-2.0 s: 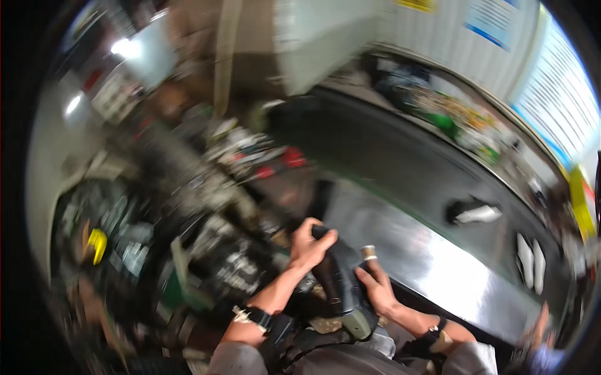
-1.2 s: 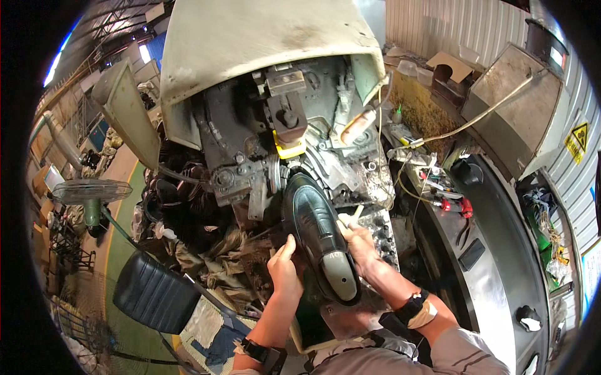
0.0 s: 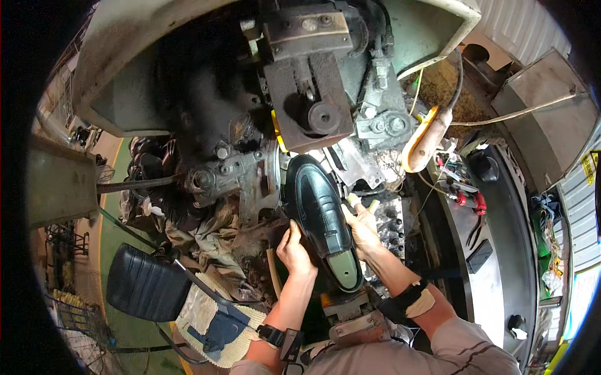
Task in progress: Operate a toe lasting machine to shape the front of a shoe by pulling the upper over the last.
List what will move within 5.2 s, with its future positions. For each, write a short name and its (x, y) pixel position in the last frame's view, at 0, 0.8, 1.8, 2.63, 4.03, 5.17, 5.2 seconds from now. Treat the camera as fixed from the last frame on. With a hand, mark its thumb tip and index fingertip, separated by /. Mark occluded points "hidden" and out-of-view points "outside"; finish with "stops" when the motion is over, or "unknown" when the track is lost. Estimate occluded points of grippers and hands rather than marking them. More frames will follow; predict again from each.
black leather shoe upper: (485, 167) (485, 167) (485, 167) (485, 167) (478, 270) (491, 333) (493, 333)
green shoe last with white insole: hidden hidden (485, 154) (485, 154) hidden (509, 307) (510, 305)
left hand: (291, 220)/(302, 220) (289, 221)/(300, 215) (218, 305)/(209, 302) (440, 295)/(445, 288) (478, 176)/(482, 168) (471, 337)/(473, 339) (471, 339)/(473, 340)
right hand: (342, 205)/(344, 195) (342, 205)/(342, 197) (434, 270)/(439, 265) (460, 320)/(470, 311) (507, 288)/(500, 286) (484, 358)/(485, 350) (486, 358)/(486, 351)

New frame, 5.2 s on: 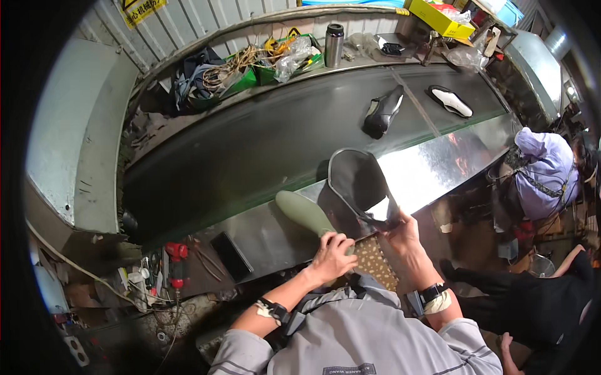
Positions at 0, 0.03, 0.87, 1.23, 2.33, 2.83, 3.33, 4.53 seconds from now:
black leather shoe upper: (362, 187) (361, 187) (318, 230) (325, 235) outside outside outside outside
green shoe last with white insole: (308, 216) (305, 215) (348, 253) (357, 254) outside outside outside outside
left hand: (350, 258)/(355, 252) (352, 260)/(356, 253) (281, 199)/(280, 204) (306, 206)/(288, 210) outside outside outside outside
right hand: (398, 208)/(386, 203) (400, 208)/(389, 203) (346, 269)/(349, 234) (357, 270)/(354, 239) outside outside outside outside

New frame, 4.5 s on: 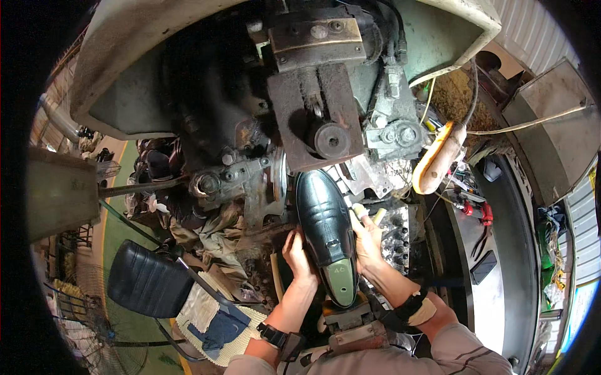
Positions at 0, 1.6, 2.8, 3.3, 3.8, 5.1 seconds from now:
black loafer on last with tan insole: hidden (300, 319) (475, 317) (512, 336) (515, 344) (515, 344)
black leather shoe upper: (324, 223) (336, 240) (336, 240) hidden hidden (308, 199)
green shoe last with white insole: (340, 281) (343, 279) (343, 279) hidden hidden (305, 240)
left hand: (297, 227)/(306, 224) (299, 328)/(285, 308) (474, 293)/(465, 295) (472, 329)/(466, 323) (505, 363)/(500, 361) (329, 234)/(319, 224)
right hand: (352, 211)/(353, 204) (430, 251)/(431, 245) (490, 335)/(493, 324) (516, 348)/(518, 354) (541, 291)/(545, 288) (483, 277)/(483, 272)

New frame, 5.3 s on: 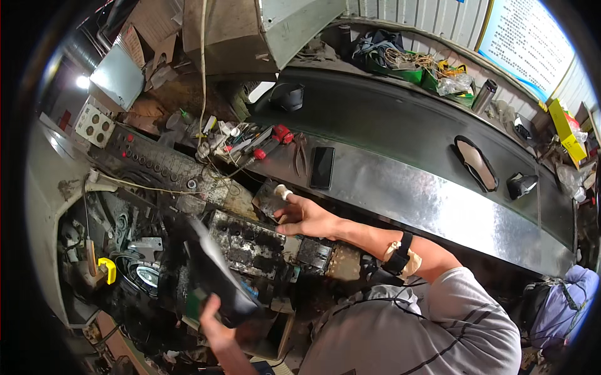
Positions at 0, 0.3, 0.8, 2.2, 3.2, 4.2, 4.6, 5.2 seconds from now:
black leather shoe upper: (218, 272) (316, 242) (417, 119) (452, 149) stops
green shoe last with white insole: (216, 262) (315, 251) (413, 119) (450, 149) stops
black leather shoe upper: (288, 97) (288, 97) (288, 97) (369, 149) (426, 186) (363, 181) (389, 186) (379, 205)
green shoe last with white insole: (261, 91) (261, 91) (261, 91) (263, 117) (396, 168) stops
left hand: (212, 296)/(212, 282) (266, 258)/(304, 250) (316, 220)/(315, 218) (266, 116)/(252, 108) (430, 182)/(429, 182) (397, 153)/(405, 153) (416, 153)/(409, 149) (377, 159)/(387, 167)
right hand: (281, 228)/(279, 199) (343, 211)/(331, 174) (423, 127)/(432, 115) (392, 160)/(395, 160) (442, 196)/(447, 185) (417, 199)/(439, 169) (411, 203)/(432, 189) (393, 239)/(398, 222)

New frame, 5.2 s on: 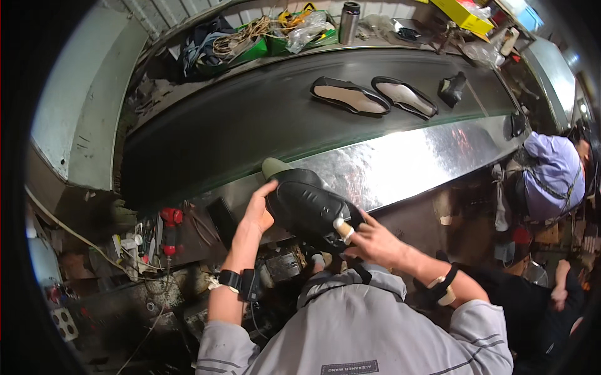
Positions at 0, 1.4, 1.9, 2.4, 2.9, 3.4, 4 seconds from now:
black leather shoe upper: (310, 208) (298, 217) (255, 294) (222, 373) (210, 369) (215, 368) (219, 368)
green shoe last with white insole: (276, 168) (334, 239) (311, 329) outside outside outside outside
left hand: (274, 176)/(290, 176) (262, 186)/(257, 192) (197, 338)/(194, 337) outside outside outside outside
right hand: (349, 249)/(343, 230) (337, 235)/(329, 201) (250, 319)/(239, 308) outside outside outside outside/(194, 374)

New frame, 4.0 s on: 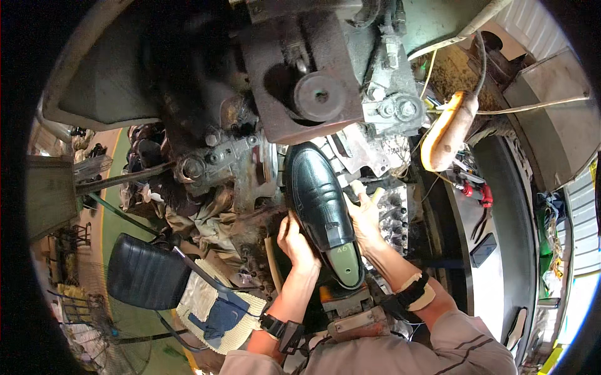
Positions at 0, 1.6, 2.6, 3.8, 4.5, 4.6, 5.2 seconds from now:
black leather shoe upper: (319, 202) (318, 176) hidden hidden hidden hidden hidden
green shoe last with white insole: (346, 263) (338, 226) hidden hidden hidden hidden hidden
left hand: (288, 211)/(298, 210) (281, 291)/(281, 288) (453, 243)/(453, 231) (516, 307)/(518, 298) (511, 315)/(512, 305) (507, 309)/(507, 298) (452, 306)/(448, 290)
right hand: (343, 195)/(348, 180) (440, 252)/(446, 245) (385, 354)/(380, 352) (401, 358)/(389, 353) (393, 352)/(382, 346) (387, 349)/(377, 343) (386, 349)/(379, 349)

